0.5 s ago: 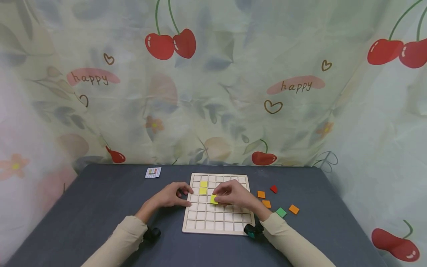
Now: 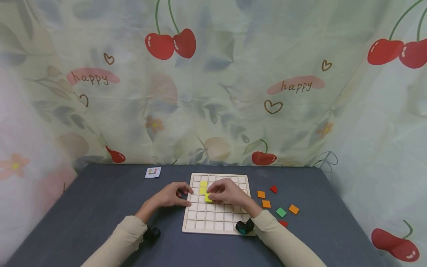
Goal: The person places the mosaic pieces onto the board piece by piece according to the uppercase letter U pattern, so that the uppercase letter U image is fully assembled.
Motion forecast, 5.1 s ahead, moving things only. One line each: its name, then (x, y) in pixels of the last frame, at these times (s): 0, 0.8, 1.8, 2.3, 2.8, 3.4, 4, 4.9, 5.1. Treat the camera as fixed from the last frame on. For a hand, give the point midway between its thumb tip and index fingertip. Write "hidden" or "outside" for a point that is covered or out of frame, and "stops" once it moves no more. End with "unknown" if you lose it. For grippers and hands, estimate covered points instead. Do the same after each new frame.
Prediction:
right hand: (208, 193) (202, 193) (202, 193) (202, 194) (203, 193) (217, 192) (236, 194) (263, 195) (270, 199)

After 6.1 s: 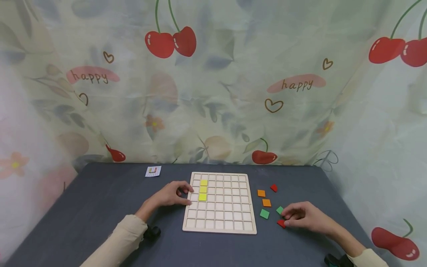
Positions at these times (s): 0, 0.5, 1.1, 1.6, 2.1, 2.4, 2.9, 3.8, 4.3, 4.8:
red quarter-circle tile: (282, 223) (282, 222) (283, 222) (282, 222) (282, 221) (278, 219) (270, 216) (250, 210) (239, 205) (228, 201)
right hand: (282, 215) (279, 219) (279, 220) (280, 219) (279, 216) (275, 214) (267, 212) (249, 206) (238, 201) (226, 196)

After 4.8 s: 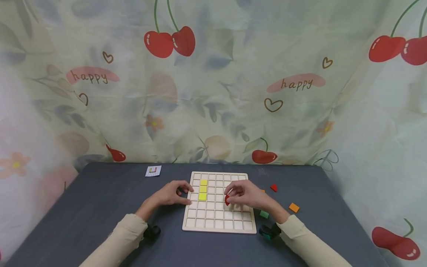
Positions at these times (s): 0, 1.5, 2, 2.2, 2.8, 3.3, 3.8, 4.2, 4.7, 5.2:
red quarter-circle tile: (228, 200) (202, 202) stops
right hand: (226, 196) (202, 196) (202, 198) (202, 198) (202, 199) (203, 199) (200, 200) (199, 199) (200, 200) (203, 198)

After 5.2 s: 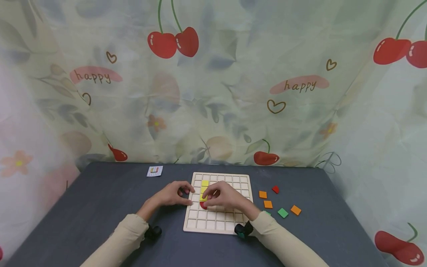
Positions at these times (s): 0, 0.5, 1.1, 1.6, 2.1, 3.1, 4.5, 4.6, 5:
right hand: (204, 199) (221, 195) (241, 196) (255, 198) (264, 205) (263, 211) (263, 212) (263, 211) (260, 208)

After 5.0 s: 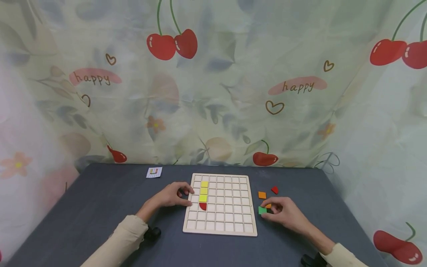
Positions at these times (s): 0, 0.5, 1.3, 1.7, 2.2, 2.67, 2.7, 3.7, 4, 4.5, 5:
green square tile: (262, 211) (257, 206) (249, 202) (242, 201) (235, 202) (228, 200) (228, 200) (215, 202) (212, 204) stops
right hand: (259, 209) (255, 203) (247, 201) (240, 199) (233, 196) (228, 195) (227, 195) (214, 198) (212, 199) stops

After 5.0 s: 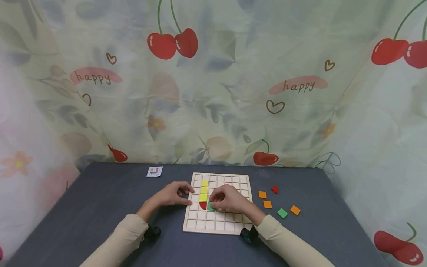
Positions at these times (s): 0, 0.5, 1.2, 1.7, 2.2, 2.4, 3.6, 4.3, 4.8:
right hand: (210, 201) (210, 201) (211, 201) (222, 197) (236, 198) (242, 198) (279, 204) (280, 208) (279, 210)

